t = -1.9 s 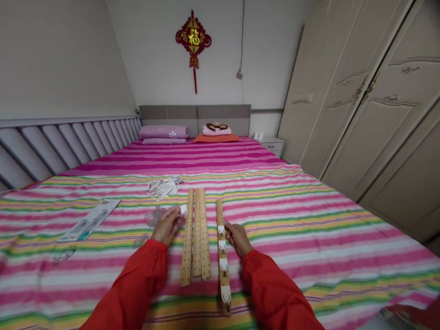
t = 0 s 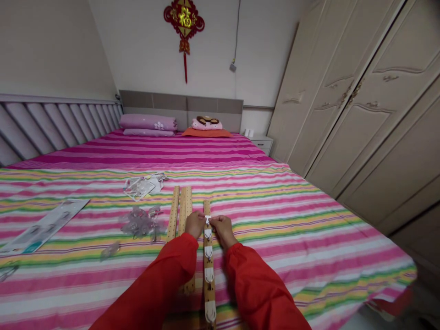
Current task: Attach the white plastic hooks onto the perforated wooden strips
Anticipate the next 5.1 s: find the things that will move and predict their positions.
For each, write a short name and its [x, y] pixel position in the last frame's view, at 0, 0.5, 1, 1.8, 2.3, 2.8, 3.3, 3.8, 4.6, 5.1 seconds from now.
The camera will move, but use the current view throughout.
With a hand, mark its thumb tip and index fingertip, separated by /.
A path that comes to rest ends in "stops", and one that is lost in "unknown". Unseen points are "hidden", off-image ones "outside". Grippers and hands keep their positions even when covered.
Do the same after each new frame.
left hand: [204, 219]/[206, 218] [203, 220]/[206, 219] [206, 221]/[208, 218] [206, 222]/[208, 222] [203, 227]/[207, 225] [183, 222]/[189, 221] [151, 213]/[155, 214] [154, 213]/[152, 212] [155, 214]/[153, 214] [154, 203]/[152, 204]
right hand: [210, 219]/[211, 221] [209, 218]/[211, 221] [209, 218]/[211, 219] [208, 220]/[204, 217] [209, 219]/[205, 223] [210, 227]/[205, 230] stops

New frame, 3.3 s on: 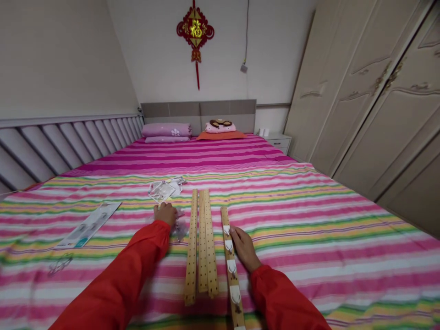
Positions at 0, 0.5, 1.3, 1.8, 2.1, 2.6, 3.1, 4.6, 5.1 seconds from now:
white plastic hook: hidden hidden hidden hidden [191, 204] [226, 215] stops
left hand: [173, 215]/[177, 216] [176, 215]/[174, 213] [177, 216]/[175, 216] [175, 205]/[174, 206] [193, 203]/[190, 204] [229, 214]/[224, 216] [226, 215]/[226, 217] [225, 219]/[226, 219] [224, 219]/[226, 216]
right hand: [232, 228]/[226, 230] [232, 228]/[225, 229] [231, 229]/[226, 228] [231, 228]/[226, 230] [233, 227]/[229, 228] [234, 218]/[231, 220] [228, 218]/[228, 220] [228, 220]/[226, 211] [227, 220]/[224, 212]

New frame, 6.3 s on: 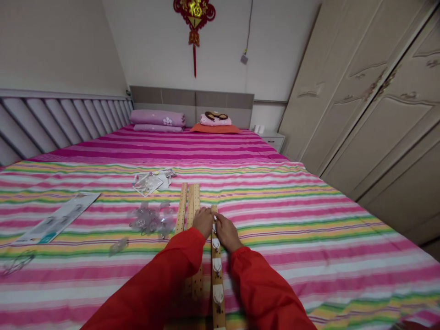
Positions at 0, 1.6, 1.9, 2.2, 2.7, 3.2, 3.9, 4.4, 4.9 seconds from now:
clear adhesive hook: hidden [152, 227] [178, 221] [207, 210] [223, 215] [224, 214] [223, 212] [221, 202] [215, 204]
left hand: [211, 216]/[215, 217] [149, 234]/[149, 227] [173, 226]/[174, 218] [204, 214]/[203, 209] [219, 213]/[219, 214] [224, 212]/[221, 214] [225, 210]/[221, 205] [222, 201]/[219, 200] [215, 201]/[213, 202]
right hand: [218, 219]/[212, 212] [220, 216]/[217, 213] [222, 216]/[219, 213] [218, 222]/[220, 211] [228, 215]/[226, 213] [230, 214]/[229, 215] [229, 215]/[228, 216] [224, 207]/[224, 207] [218, 205]/[219, 205]

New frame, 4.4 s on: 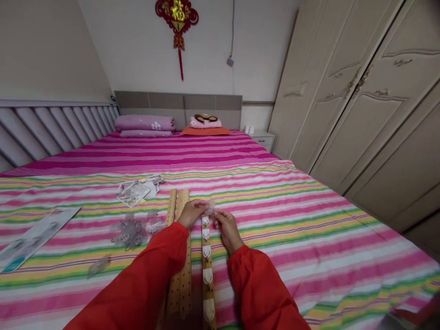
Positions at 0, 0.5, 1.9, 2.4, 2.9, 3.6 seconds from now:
clear adhesive hook: [210, 208] [205, 209] [204, 213] [205, 214] [258, 196] [258, 196]
left hand: [212, 207]/[208, 205] [205, 206]/[203, 207] [208, 216]/[209, 218] [205, 216]/[206, 219] [202, 216]/[202, 219] [123, 267]/[129, 273]
right hand: [214, 212]/[214, 212] [209, 211]/[209, 210] [206, 215]/[202, 212] unknown

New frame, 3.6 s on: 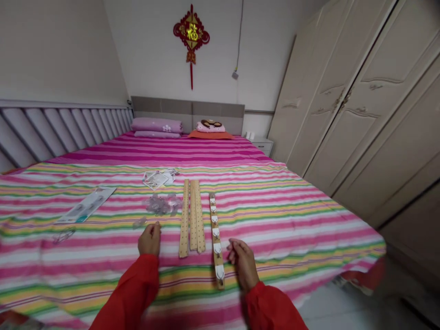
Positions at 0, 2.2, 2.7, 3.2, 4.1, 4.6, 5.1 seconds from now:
perforated wooden strip with white hooks: [216, 234] [263, 210] stops
plain perforated wooden strip: [199, 214] [199, 214] [199, 214] [199, 214] [208, 222] stops
right hand: [233, 241]/[230, 241] [276, 247]/[273, 243] [274, 254]/[274, 249] [207, 252]/[203, 258] [215, 258]/[210, 275] [214, 255]/[212, 262] [211, 257]/[212, 246]

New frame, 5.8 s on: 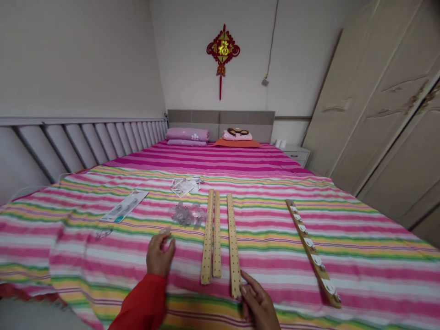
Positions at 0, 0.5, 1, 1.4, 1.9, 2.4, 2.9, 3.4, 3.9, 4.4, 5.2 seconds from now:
clear adhesive hook: [165, 232] [167, 231] [166, 241] [206, 255] [237, 283] [238, 273] [237, 277] [238, 279] [237, 278] [238, 280] [245, 285]
left hand: [173, 240]/[172, 236] [167, 234]/[166, 230] [161, 238]/[165, 235] [204, 255]/[206, 255] [236, 280]/[236, 292] [235, 283]/[238, 274] [235, 286]/[241, 275] [234, 286]/[240, 269] [238, 284]/[241, 274] [236, 283]/[236, 267] [246, 269]/[248, 272]
right hand: [243, 286]/[240, 272] [244, 286]/[242, 274] [247, 287]/[243, 276] [251, 282]/[246, 283] [246, 285]/[243, 293] [244, 277]/[245, 285] [243, 276]/[245, 287] [243, 276]/[248, 289] [242, 275]/[247, 289] [241, 276]/[246, 287] [249, 281]/[252, 301]

